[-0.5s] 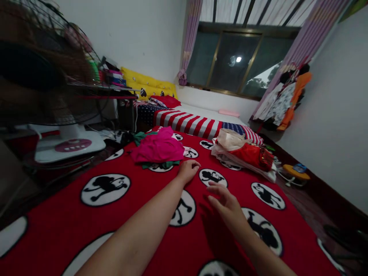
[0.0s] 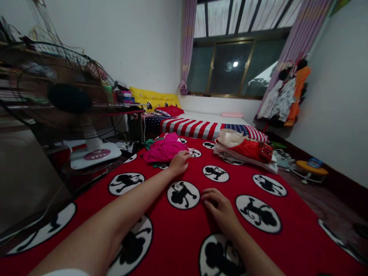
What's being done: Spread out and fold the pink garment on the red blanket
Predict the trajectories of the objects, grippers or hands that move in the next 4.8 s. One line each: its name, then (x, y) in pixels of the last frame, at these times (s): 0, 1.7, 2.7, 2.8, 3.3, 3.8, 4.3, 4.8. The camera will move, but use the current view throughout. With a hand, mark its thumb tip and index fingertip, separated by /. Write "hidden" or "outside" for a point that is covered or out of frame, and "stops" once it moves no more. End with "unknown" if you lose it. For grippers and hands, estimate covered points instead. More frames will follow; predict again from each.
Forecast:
bright pink garment: (165, 150) (194, 184) (200, 174) (197, 171) (217, 172) (239, 203) (235, 202) (229, 174)
left hand: (189, 163)/(194, 158) (168, 157)/(168, 152) (196, 160)/(195, 157) (190, 155)/(189, 153) (198, 154)/(193, 150) (213, 180)/(210, 173) (214, 186)/(222, 184) (192, 148)/(188, 141)
right hand: (206, 200)/(201, 201) (278, 186)/(277, 186) (229, 198)/(229, 183) (220, 207)/(219, 188) (269, 182)/(266, 179) (307, 185)/(303, 182) (276, 189)/(272, 184) (307, 191)/(310, 194)

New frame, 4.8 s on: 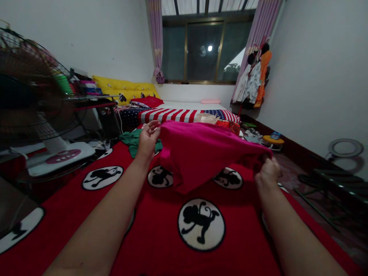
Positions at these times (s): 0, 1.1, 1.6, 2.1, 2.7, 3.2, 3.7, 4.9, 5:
bright pink garment: (202, 152) (210, 155) (219, 134) (193, 155) (189, 151) (197, 156) (196, 186) (189, 202) (191, 201)
left hand: (164, 131)/(160, 125) (177, 142)/(178, 145) (135, 122)/(132, 113) unknown
right hand: (258, 153)/(261, 154) (239, 150)/(242, 151) (278, 147)/(279, 135) (227, 161)/(227, 155) (213, 168)/(212, 156) (210, 167)/(211, 153) (239, 170)/(234, 168) (237, 164)/(233, 163) (247, 159)/(244, 159)

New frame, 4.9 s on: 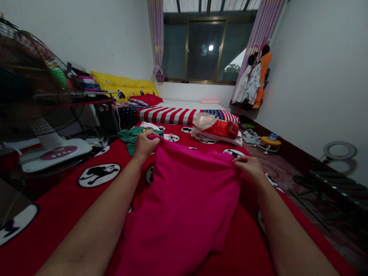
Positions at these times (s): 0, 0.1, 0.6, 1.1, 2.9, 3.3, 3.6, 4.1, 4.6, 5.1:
bright pink garment: (187, 201) (189, 200) (189, 208) (189, 203) (188, 199) (187, 198) (192, 195) (194, 187) (198, 179) (187, 179)
left hand: (158, 139)/(160, 138) (153, 128)/(156, 132) (171, 154)/(169, 150) (162, 155)/(160, 154) (173, 163)/(169, 165) (169, 160)/(166, 153) (169, 160)/(168, 155) (181, 146)/(179, 136) (186, 132)/(187, 131) (162, 154)/(166, 152)
right hand: (235, 164)/(231, 163) (245, 159)/(242, 159) (228, 169)/(234, 164) (235, 160)/(237, 162) unknown

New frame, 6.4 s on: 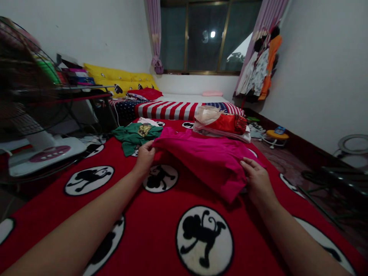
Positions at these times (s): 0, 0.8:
left hand: (163, 146)/(163, 145) (183, 171)/(186, 165)
right hand: (237, 162)/(238, 159) (218, 183)/(218, 174)

